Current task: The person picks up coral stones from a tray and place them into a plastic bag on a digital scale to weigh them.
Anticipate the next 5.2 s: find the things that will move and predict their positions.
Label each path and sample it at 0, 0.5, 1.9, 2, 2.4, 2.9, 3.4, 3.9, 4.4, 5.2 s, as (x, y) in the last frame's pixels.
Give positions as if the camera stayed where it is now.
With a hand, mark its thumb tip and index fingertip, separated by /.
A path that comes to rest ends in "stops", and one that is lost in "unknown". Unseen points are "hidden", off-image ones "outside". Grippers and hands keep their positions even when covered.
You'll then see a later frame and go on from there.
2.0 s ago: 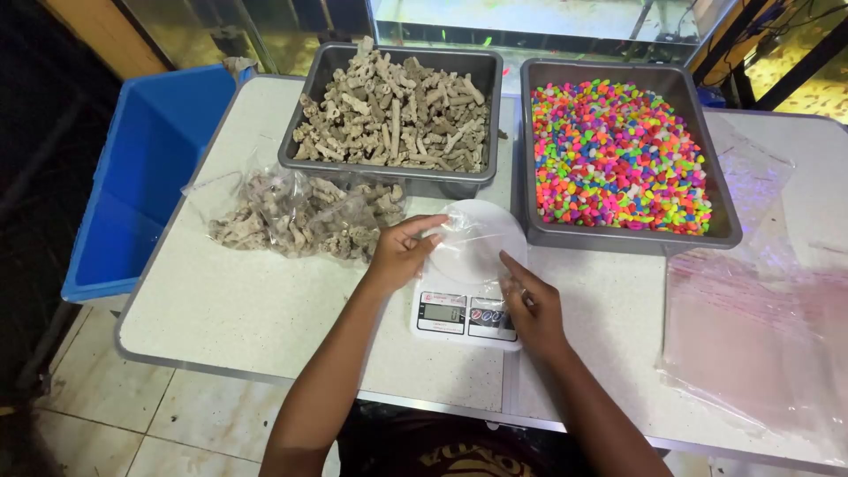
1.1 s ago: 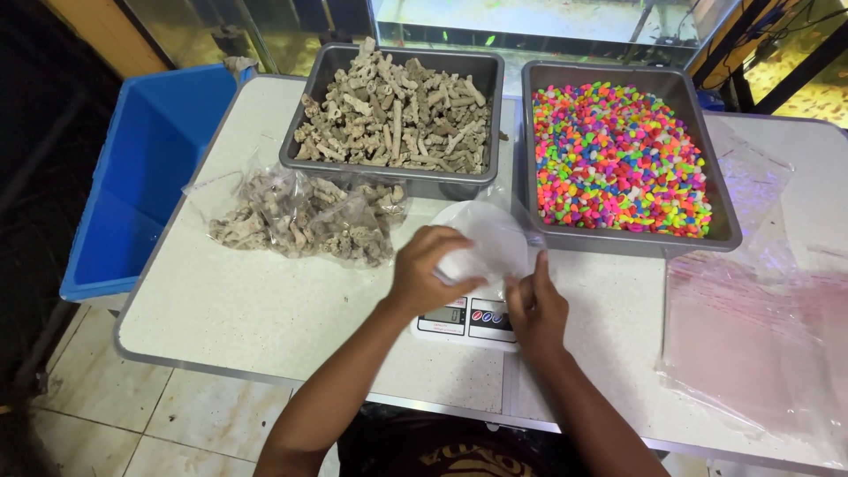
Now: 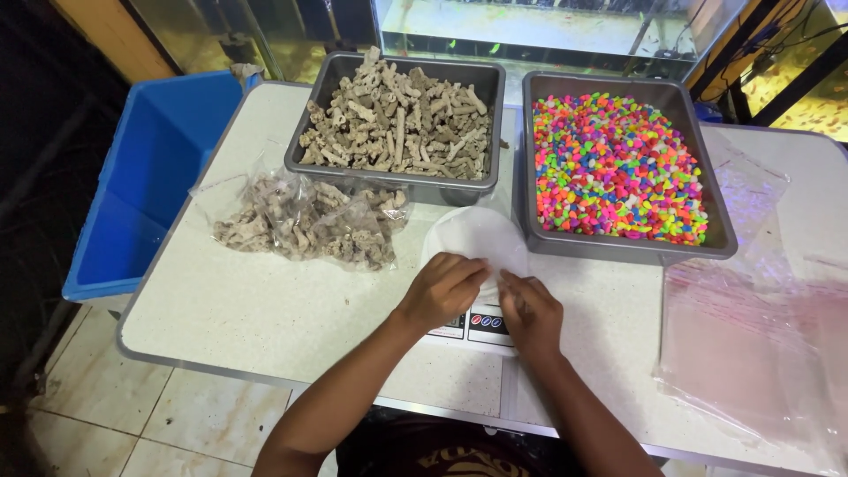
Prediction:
clear plastic bag: (482, 249) (484, 253) (472, 237) (471, 233) (473, 230) (481, 239) (488, 243) (483, 247) (486, 253) (483, 256)
long knobbly coral stone: hidden hidden hidden hidden (463, 124) (506, 188) (524, 282) (503, 279) (498, 275) (488, 257)
left hand: (484, 270)/(488, 274) (477, 271)/(484, 272) (476, 270)/(488, 264) (476, 270)/(488, 264) (473, 266)/(490, 265) (480, 264)/(488, 269) (472, 256)/(476, 261) (473, 260)/(477, 265) (491, 272)/(494, 280) (492, 277)/(496, 284)
right hand: (503, 289)/(501, 271) (496, 295)/(500, 267) (426, 125)/(431, 138) (426, 125)/(431, 144) (458, 125)/(465, 145) (547, 213)/(546, 211) (556, 306)/(561, 301) (528, 300)/(528, 291) (524, 284)/(519, 279) (530, 276)/(522, 265)

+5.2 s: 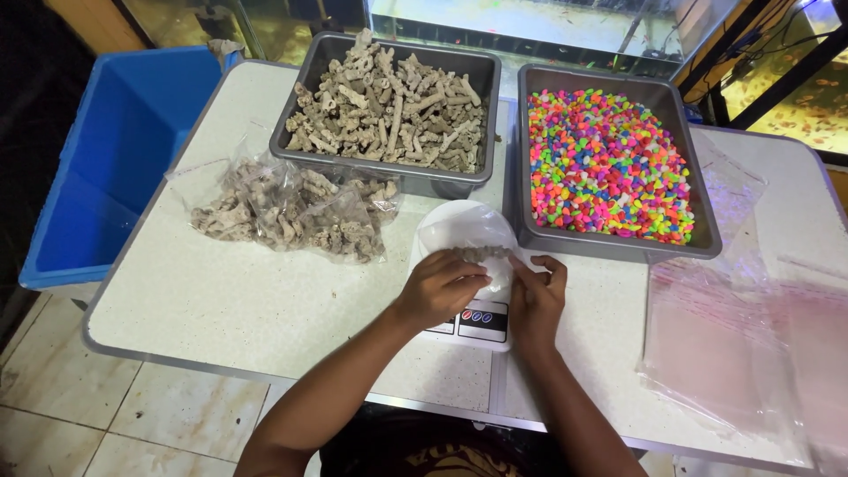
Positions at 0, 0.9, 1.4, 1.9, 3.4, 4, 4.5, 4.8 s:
clear plastic bag: (474, 252) (479, 254) (474, 238) (468, 245) (479, 237) stops
long knobbly coral stone: (480, 253) (479, 242) (468, 245) (460, 252) (473, 250) (475, 249) (469, 258) (468, 255)
left hand: (484, 274)/(488, 282) (467, 263)/(469, 262) (440, 221)/(449, 223) (394, 262)/(437, 219) (438, 232)/(439, 231) (456, 253)/(446, 231) (469, 267)/(451, 224) (469, 263)/(451, 226)
right hand: (519, 273)/(513, 262) (528, 274)/(518, 250) (531, 233)/(528, 211) (497, 276)/(520, 241) (523, 244)/(517, 246) (516, 246)/(517, 248) (506, 251)/(534, 228) (510, 251)/(534, 224)

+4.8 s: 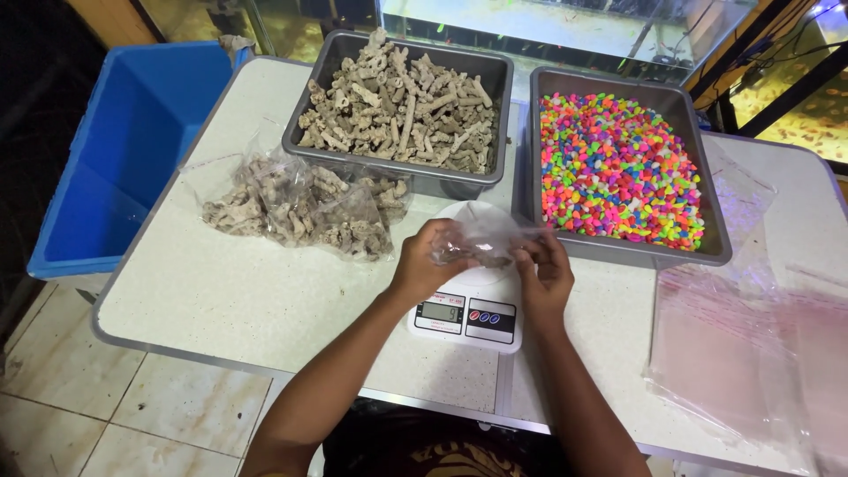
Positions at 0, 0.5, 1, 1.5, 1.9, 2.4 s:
clear plastic bag: (485, 240) (478, 244) (480, 238) (479, 242) (478, 267) (481, 271)
left hand: (477, 264)/(459, 227) (474, 259)/(463, 234) (463, 231)/(457, 226) (474, 285)/(459, 217) (454, 271)/(459, 237) (463, 286)/(465, 238)
right hand: (518, 253)/(542, 226) (504, 258)/(507, 254) (515, 247)/(515, 248) (500, 257)/(515, 250) (497, 267)/(504, 253) (520, 269)/(517, 255)

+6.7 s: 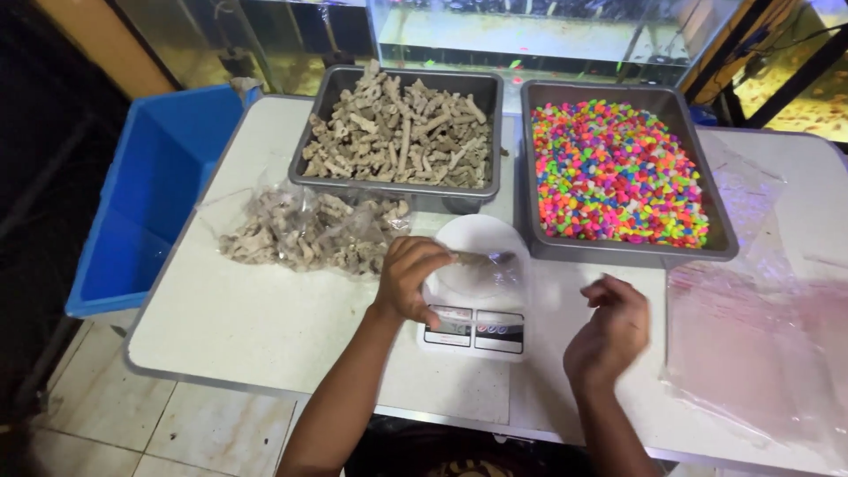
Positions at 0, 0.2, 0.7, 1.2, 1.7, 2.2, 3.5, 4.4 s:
left hand: (436, 328)/(453, 260) (448, 314)/(455, 262) (458, 310)/(474, 304) (469, 297)/(480, 253) (463, 290)/(473, 246) (478, 309)/(474, 275) (425, 285)/(433, 258) (432, 300)/(435, 263)
right hand: (603, 310)/(595, 291) (565, 307)/(564, 293) (509, 337)/(503, 320) (482, 333)/(499, 306) (508, 314)/(493, 323) (497, 336)/(480, 329) (550, 312)/(548, 303) (474, 172)/(475, 160)

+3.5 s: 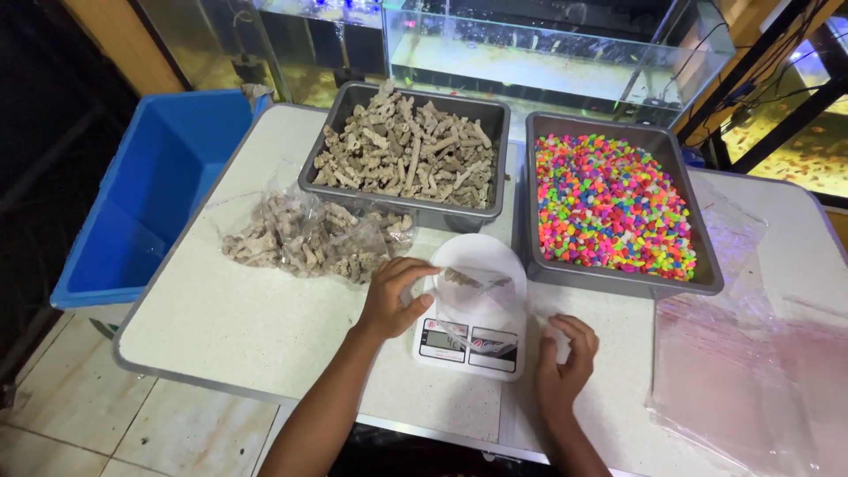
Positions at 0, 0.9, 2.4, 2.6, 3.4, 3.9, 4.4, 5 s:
short coral stone: hidden hidden (486, 315) (478, 299) (472, 294) (475, 295) (474, 295) (472, 283)
left hand: (433, 296)/(440, 271) (438, 312)/(441, 276) (439, 312)/(448, 279) (438, 315)/(447, 282) (439, 320)/(450, 285) (433, 297)/(445, 284) (451, 302)/(451, 291) (446, 274)/(448, 275)
right hand: (551, 330)/(549, 322) (484, 191)/(485, 180) (505, 333)/(500, 319) (489, 307)/(482, 301) (555, 283)/(559, 295) (523, 311)/(525, 294) (502, 310)/(506, 294) (521, 287)/(519, 286)

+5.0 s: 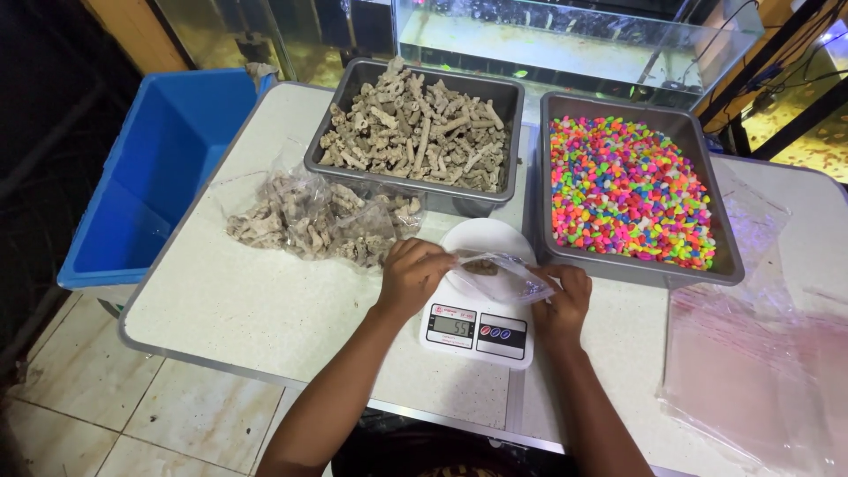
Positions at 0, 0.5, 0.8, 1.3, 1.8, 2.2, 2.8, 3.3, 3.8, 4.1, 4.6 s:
small coral stone: hidden hidden hidden hidden hidden hidden hidden hidden hidden (509, 206) (502, 299)
right hand: (531, 276)/(529, 275) (526, 282)/(523, 274) (527, 274)/(522, 272) (530, 269)/(526, 265) (540, 278)/(533, 269) (556, 281)/(546, 274) (491, 200)/(491, 188) (445, 157)/(454, 161) (473, 146)/(469, 155) (528, 220)/(525, 216) (517, 311)/(514, 302)

